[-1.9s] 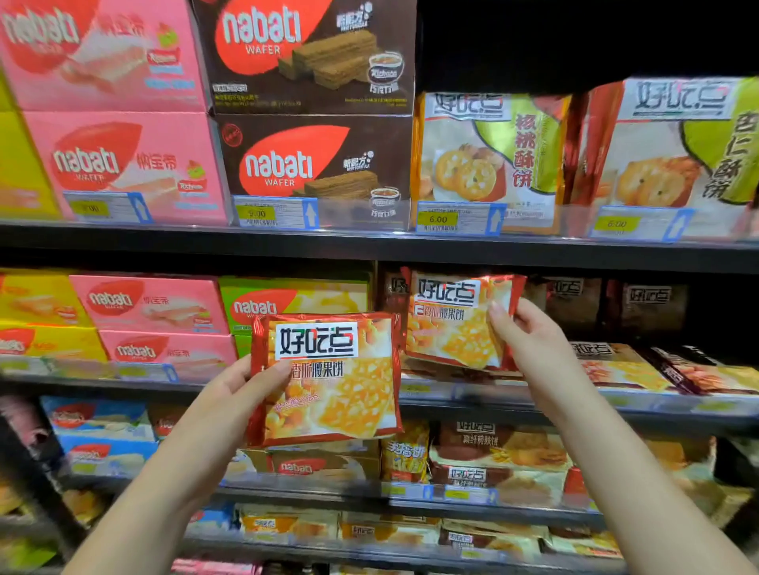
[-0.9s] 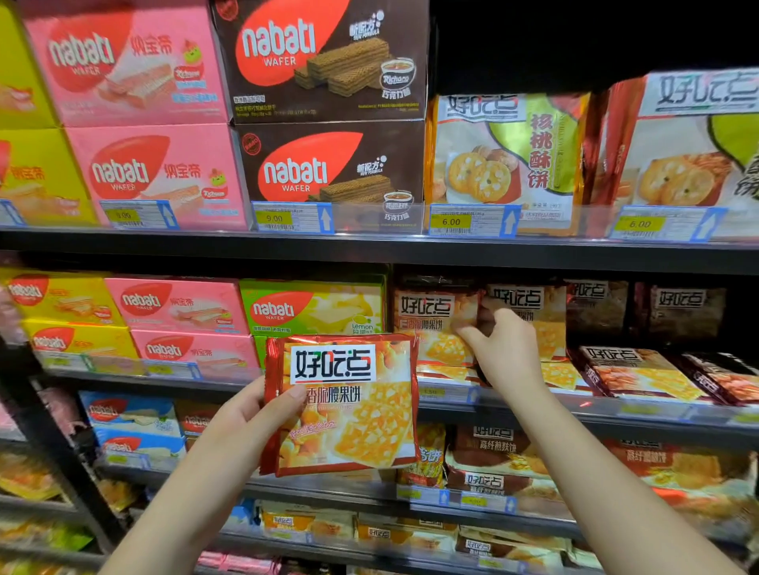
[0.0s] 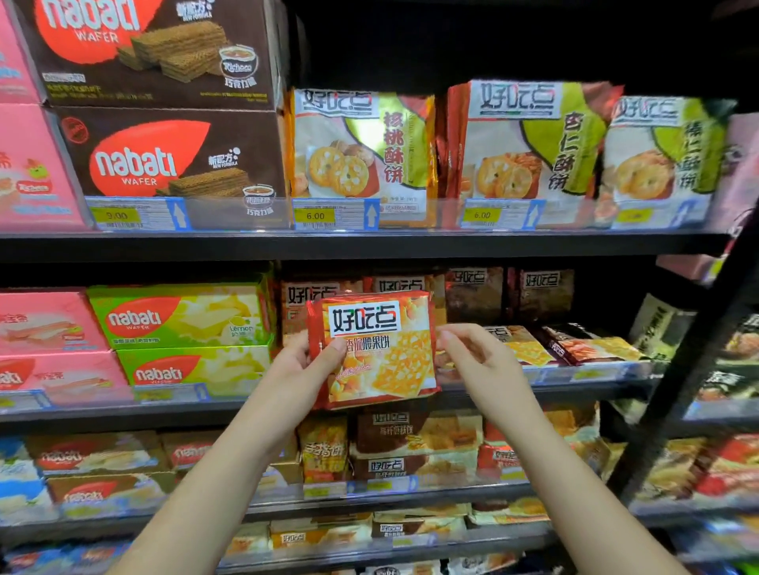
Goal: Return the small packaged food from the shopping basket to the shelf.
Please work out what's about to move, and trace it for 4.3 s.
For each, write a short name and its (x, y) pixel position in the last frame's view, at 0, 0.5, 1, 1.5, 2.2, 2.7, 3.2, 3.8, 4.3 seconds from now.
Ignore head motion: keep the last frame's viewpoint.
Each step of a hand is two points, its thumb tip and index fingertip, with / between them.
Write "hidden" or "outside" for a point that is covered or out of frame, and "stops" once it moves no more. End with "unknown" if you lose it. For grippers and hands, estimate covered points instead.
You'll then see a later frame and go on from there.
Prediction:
red cashew biscuit packet: (375, 350) (419, 324) (416, 319) (420, 316) hidden hidden hidden hidden hidden
left hand: (345, 339)/(347, 331) (396, 313)/(380, 304) (388, 326)/(368, 296) (374, 387)/(364, 343) outside unknown
right hand: (446, 334)/(435, 330) (459, 333)/(456, 313) (451, 330)/(454, 314) (426, 373)/(420, 337) outside unknown

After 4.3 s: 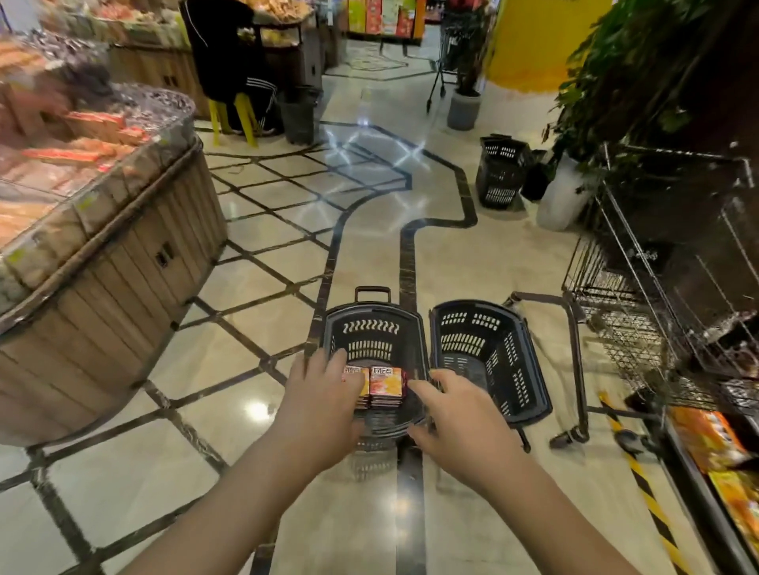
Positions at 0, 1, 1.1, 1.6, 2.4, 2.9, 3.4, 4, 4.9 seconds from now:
maroon almond biscuit packet: (387, 382) (387, 382) (387, 382) (387, 382) (385, 379) (385, 378) (391, 342) (446, 213) (603, 380)
maroon almond biscuit packet: (355, 381) (355, 381) (355, 381) (355, 381) (353, 377) (355, 381) (353, 343) (371, 203) (527, 281)
left hand: (369, 417)/(364, 365) (365, 329)/(362, 313) (362, 344)/(358, 328) (355, 382)/(357, 366) (356, 374)/(343, 364) (357, 378)/(348, 376) (352, 331)/(348, 334) (356, 182)/(363, 191) (512, 236)/(525, 249)
right hand: (410, 422)/(411, 376) (395, 331)/(396, 318) (390, 345)/(392, 332) (383, 387)/(385, 375) (388, 379)/(400, 379) (386, 377)/(393, 380) (395, 339)/(398, 341) (464, 208)/(460, 212) (620, 410)/(636, 407)

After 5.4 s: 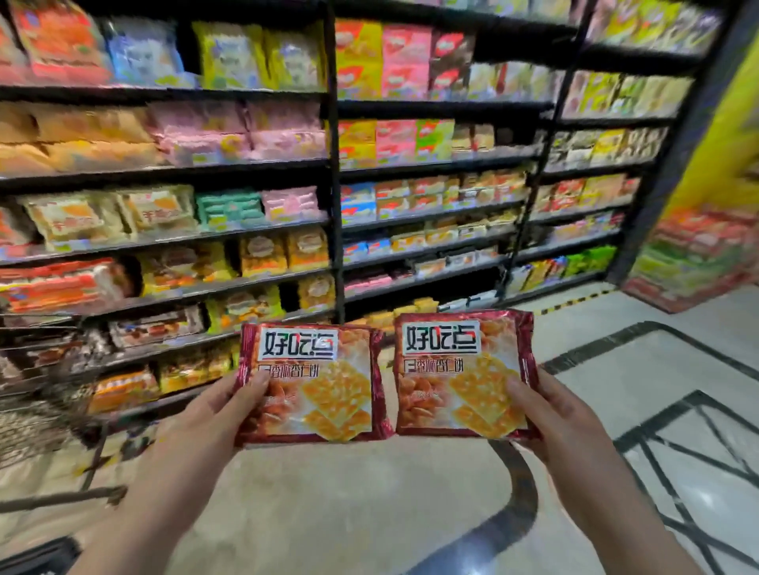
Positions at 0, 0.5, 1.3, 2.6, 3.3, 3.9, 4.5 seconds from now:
maroon almond biscuit packet: (464, 375) (657, 282) (596, 177) (559, 123) (538, 126) (512, 127) (495, 134)
maroon almond biscuit packet: (312, 383) (522, 276) (533, 185) (521, 138) (513, 133) stops
left hand: (274, 369)/(282, 374) (491, 268)/(499, 268) (517, 181)/(518, 183) (514, 135)/(508, 138) (505, 134)/(505, 133) stops
right hand: (503, 384)/(490, 371) (682, 302)/(664, 296) (614, 192)/(608, 192) (566, 133)/(563, 132) (539, 132)/(534, 133) (515, 131)/(514, 132) (497, 139)/(496, 135)

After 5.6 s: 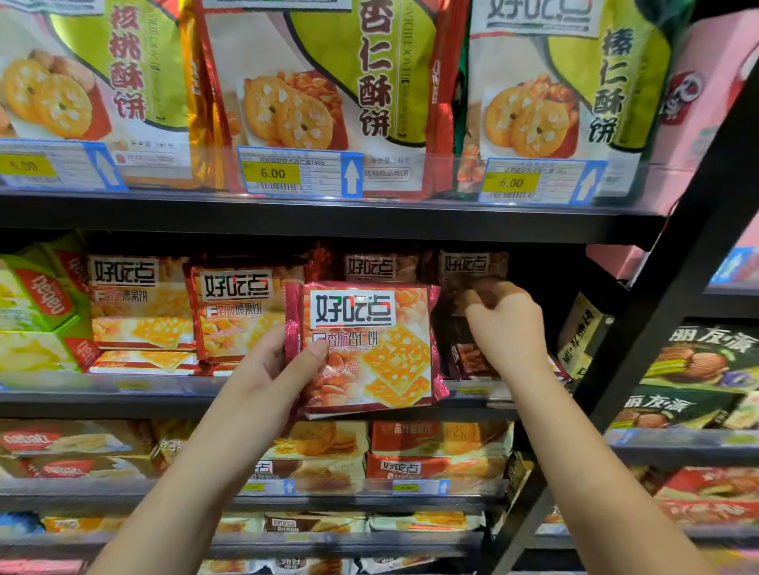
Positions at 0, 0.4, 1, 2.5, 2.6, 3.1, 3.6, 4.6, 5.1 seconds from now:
maroon almond biscuit packet: (364, 347) (465, 290) (483, 282) (477, 293) (477, 293) hidden hidden hidden hidden
left hand: (324, 341)/(338, 329) (439, 290)/(422, 298) (455, 285)/(447, 295) (399, 385)/(395, 310) (369, 403)/(363, 320) outside unknown
right hand: (468, 290)/(469, 296) (532, 357)/(526, 340) (532, 425)/(525, 407) (431, 385)/(428, 319) (399, 397)/(395, 331) outside/(147, 521) unknown

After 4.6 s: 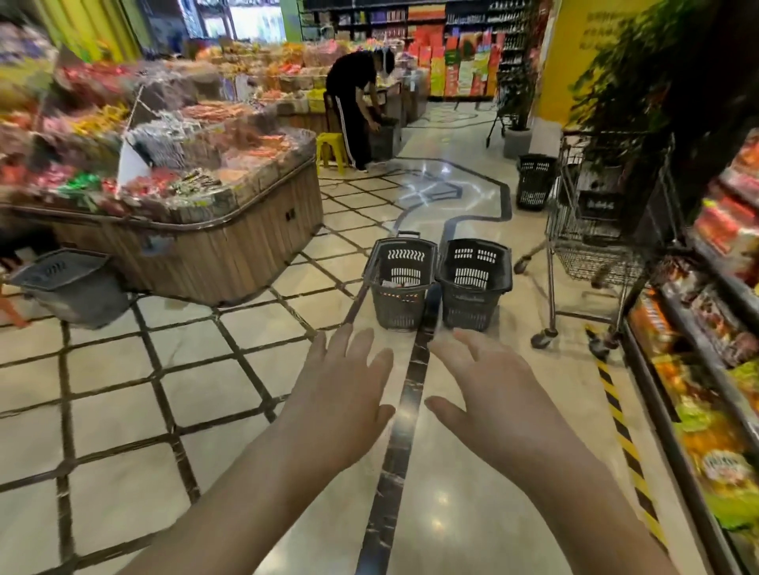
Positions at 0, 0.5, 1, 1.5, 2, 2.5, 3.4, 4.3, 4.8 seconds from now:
maroon almond biscuit packet: hidden (412, 289) (412, 289) (412, 289) (412, 289) (412, 289) (410, 287) (415, 216) (441, 147)
maroon almond biscuit packet: hidden (391, 287) (391, 287) (391, 287) (391, 287) (391, 287) (392, 284) (392, 214) (405, 145)
left hand: (398, 393)/(394, 333) (375, 248)/(374, 223) (364, 196)/(366, 184) (387, 195)/(387, 191) (391, 241)/(390, 241) (390, 284)/(388, 282) (394, 280)/(387, 279) (389, 205)/(390, 208) (401, 132)/(402, 140)
right hand: (425, 390)/(428, 328) (390, 250)/(395, 226) (378, 197)/(383, 189) (404, 205)/(406, 199) (405, 247)/(408, 243) (406, 282)/(411, 280) (411, 283)/(421, 285) (418, 209)/(419, 213) (445, 137)/(445, 144)

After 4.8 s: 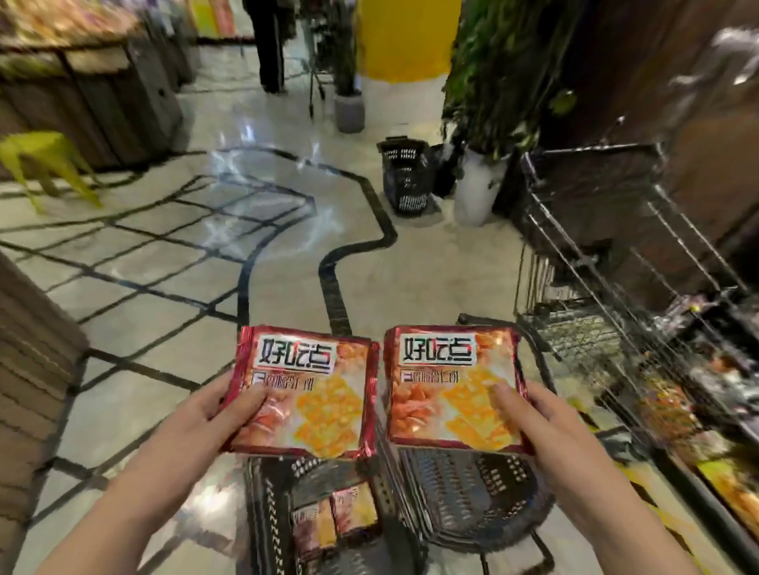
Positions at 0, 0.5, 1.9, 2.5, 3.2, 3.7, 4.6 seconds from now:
maroon almond biscuit packet: (454, 389) outside hidden hidden hidden hidden hidden
maroon almond biscuit packet: (304, 392) (543, 526) hidden hidden hidden hidden hidden
left hand: (279, 384)/(288, 385) (537, 574)/(512, 476) unknown
right hand: (488, 384)/(475, 388) outside unknown

